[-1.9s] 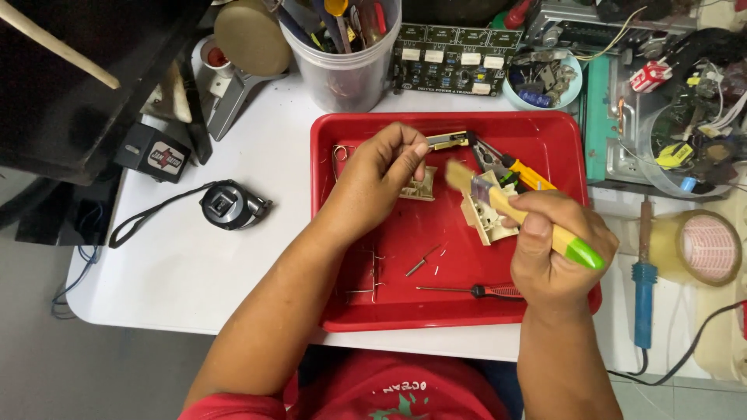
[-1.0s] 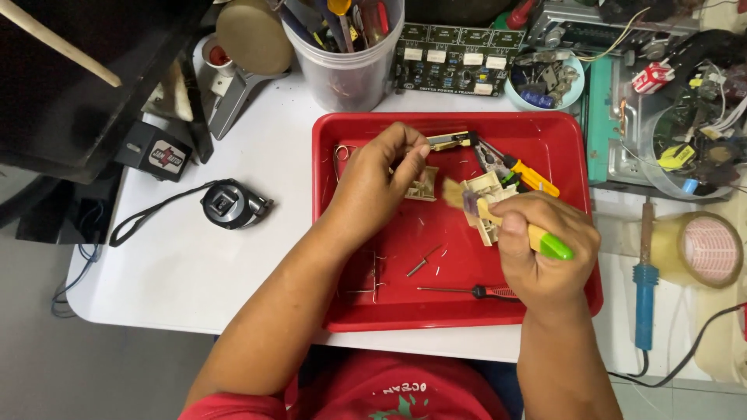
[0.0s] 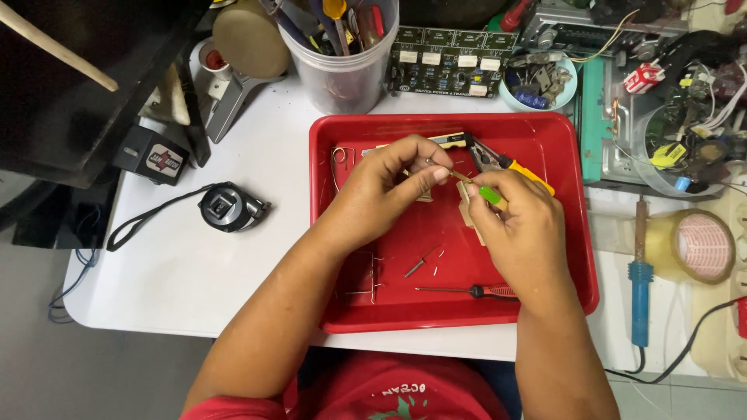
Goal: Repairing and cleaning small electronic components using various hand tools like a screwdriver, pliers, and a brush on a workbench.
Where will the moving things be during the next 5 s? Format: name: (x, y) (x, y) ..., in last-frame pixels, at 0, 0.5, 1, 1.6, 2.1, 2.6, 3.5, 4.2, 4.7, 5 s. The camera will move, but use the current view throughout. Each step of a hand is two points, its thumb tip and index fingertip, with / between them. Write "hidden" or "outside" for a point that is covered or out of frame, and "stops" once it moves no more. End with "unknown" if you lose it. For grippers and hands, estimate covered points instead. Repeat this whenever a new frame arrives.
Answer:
wooden paintbrush with green tip: (502, 201) (504, 202) (523, 201) (544, 175) (519, 200) (530, 188) (514, 185) (545, 173) (494, 202) (488, 210)
metal pin with brass contact strip: (454, 174) (460, 175) (426, 156) (435, 151) (431, 146) (431, 150) (435, 151) (423, 137) (431, 137) (429, 142)
left hand: (445, 172)/(449, 166) (461, 204)/(462, 178) (441, 166)/(447, 166) (437, 169)/(452, 143) (424, 178)/(444, 143) (435, 173)/(430, 179) (433, 169)/(434, 176) (417, 157)/(421, 174) (418, 153)/(423, 173) (420, 158)/(422, 164)
right hand: (472, 190)/(472, 188) (477, 205)/(467, 213) (507, 186)/(494, 186) (550, 188)/(546, 172) (535, 195)/(522, 192) (549, 193)/(537, 179) (525, 190)/(520, 178) (573, 184)/(543, 167) (503, 201)/(487, 195) (493, 204)/(474, 201)

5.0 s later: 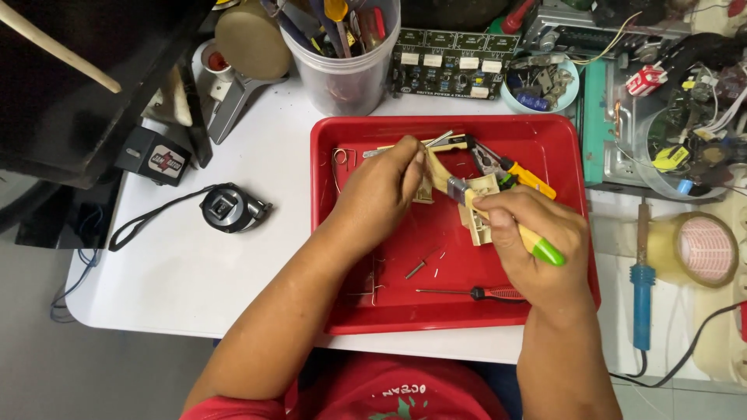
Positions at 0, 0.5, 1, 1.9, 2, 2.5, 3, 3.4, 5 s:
wooden paintbrush with green tip: (490, 212) (487, 220) (509, 188) (506, 188) (495, 217) (507, 217) (518, 219) (525, 186) hidden
metal pin with brass contact strip: (431, 144) (428, 142) (430, 143) (438, 155) (438, 154) (439, 154) (440, 155) (439, 153) (398, 161)
left hand: (422, 160)/(424, 165) (419, 161)/(419, 166) (419, 161)/(419, 167) (428, 172)/(427, 179) (428, 175)/(425, 180) (430, 174)/(427, 180) (429, 175)/(429, 179) (428, 176)/(428, 179) (390, 176)/(401, 195)
right hand: (495, 206)/(476, 203) (494, 212)/(471, 214) (498, 212)/(498, 187) (512, 213)/(494, 188) (507, 216)/(485, 211) (519, 211)/(494, 204) (527, 213)/(504, 208) (532, 206)/(511, 192) unknown

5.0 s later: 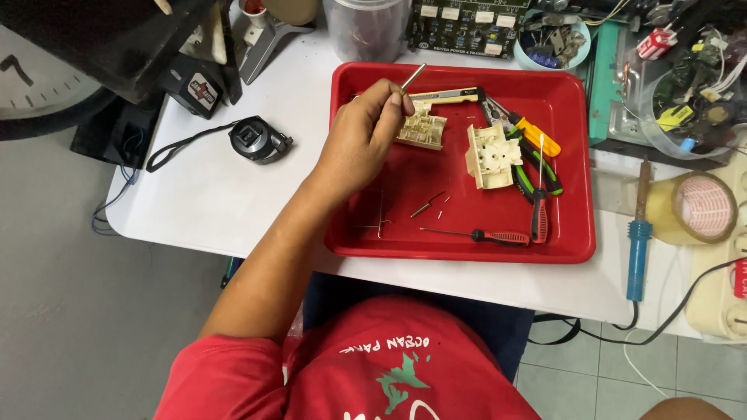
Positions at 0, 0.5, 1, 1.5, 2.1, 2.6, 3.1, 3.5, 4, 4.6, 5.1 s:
wooden paintbrush with green tip: hidden hidden (601, 396) (477, 258) (471, 251) (472, 244) (621, 164) (600, 157) (594, 159) (536, 162) (521, 152)
metal pin with brass contact strip: (407, 83) (413, 87) (431, 114) (451, 138) (445, 133) (445, 128) (445, 40) (454, 74) (451, 82) (425, 59) (425, 60)
left hand: (399, 97)/(408, 118) (399, 105)/(415, 120) (416, 121)/(418, 148) (465, 170)/(436, 177) (462, 164)/(431, 171) (462, 160)/(431, 163) (455, 79)/(426, 83) (465, 103)/(433, 106) (463, 112)/(431, 113) (446, 88)/(414, 96) (445, 86)/(414, 97)

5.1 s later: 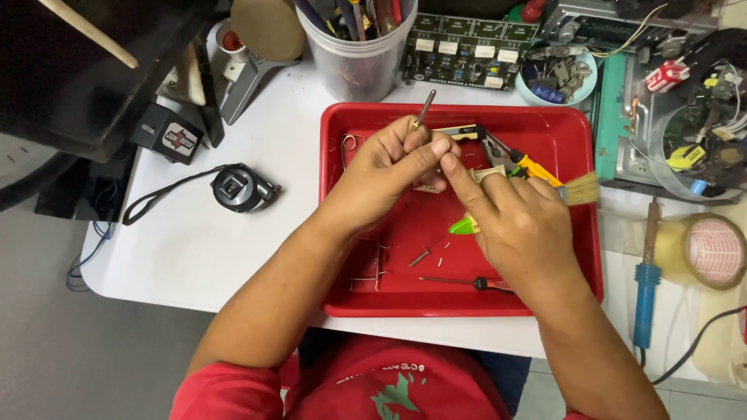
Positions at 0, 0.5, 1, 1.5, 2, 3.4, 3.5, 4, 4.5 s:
wooden paintbrush with green tip: (525, 207) (518, 213) (526, 211) (537, 215) (533, 213) (563, 192) (568, 177) (575, 174) (577, 177)
metal pin with brass contact strip: (421, 115) (420, 114) (439, 126) (457, 181) (460, 175) (457, 155) (465, 149) stops
left hand: (443, 144)/(410, 154) (446, 148)/(408, 150) (456, 157)/(426, 163) (472, 206)/(442, 203) (470, 182)/(461, 180) (452, 166)/(465, 156) (453, 168)/(466, 157) (454, 171)/(466, 164) (455, 170)/(467, 164)
right hand: (495, 190)/(446, 157) (486, 189)/(445, 165) (489, 188)/(464, 162) (483, 181)/(482, 172) (482, 182)/(481, 175) (596, 186)/(560, 181) (592, 172)/(564, 168) (602, 172)/(566, 168) (613, 173)/(572, 173)

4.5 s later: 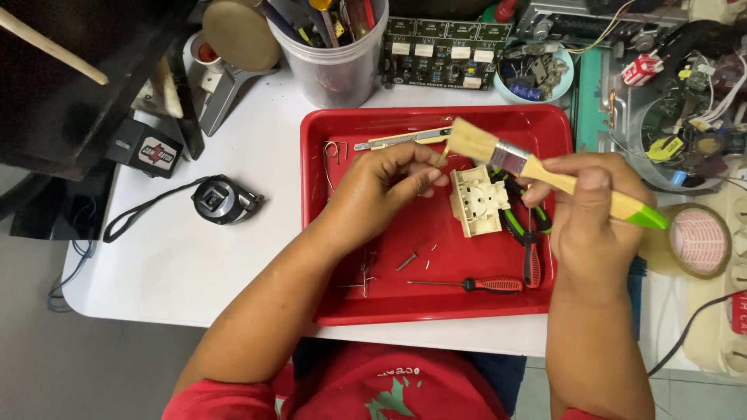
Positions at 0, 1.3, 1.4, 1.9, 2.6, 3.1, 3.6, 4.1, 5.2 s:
wooden paintbrush with green tip: (554, 176) (500, 178) (464, 191) (463, 229) (525, 258) (514, 262) stops
metal pin with brass contact strip: (444, 156) (393, 117) (393, 119) (387, 120) (355, 110) (295, 96) (344, 142) hidden (350, 146)
left hand: (435, 174)/(447, 168) (397, 130)/(392, 127) (398, 126)/(395, 122) (391, 123)/(389, 123) (363, 110)/(354, 113) (301, 108)/(296, 116) (336, 148)/(329, 146) (337, 126)/(345, 133) (417, 241)/(418, 234)
right hand: (587, 172)/(549, 173) (494, 201)/(489, 173) (463, 215)/(452, 186) (458, 260)/(454, 226) (497, 287)/(508, 271) (494, 290)/(502, 274) stops

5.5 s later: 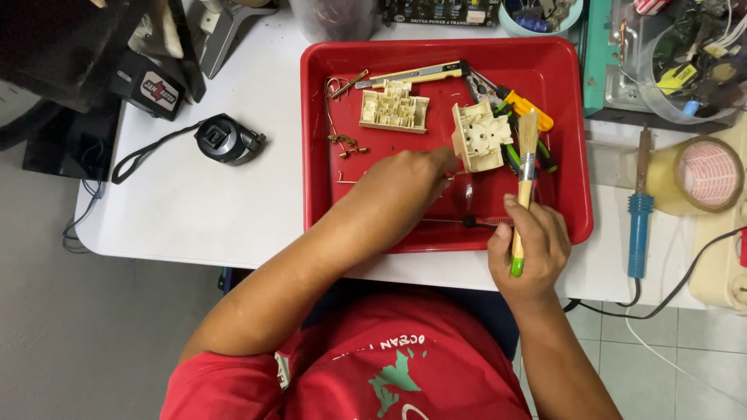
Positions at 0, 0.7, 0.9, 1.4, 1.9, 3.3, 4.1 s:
wooden paintbrush with green tip: (524, 192) (568, 158) (600, 93) (536, 27) (545, 61) (524, 91) (558, 71)
metal pin with brass contact strip: hidden (448, 131) (457, 101) (435, 51) (439, 69) stops
left hand: (440, 186)/(444, 178) (447, 140)/(462, 117) (451, 111)/(462, 96) (430, 80)/(430, 80) (430, 92)/(437, 87) stops
right hand: (503, 225)/(507, 201) (558, 213)/(557, 168) (592, 157)/(587, 105) (563, 66)/(539, 37) (557, 80)/(548, 64) (545, 77)/(532, 70) (563, 64)/(554, 56)

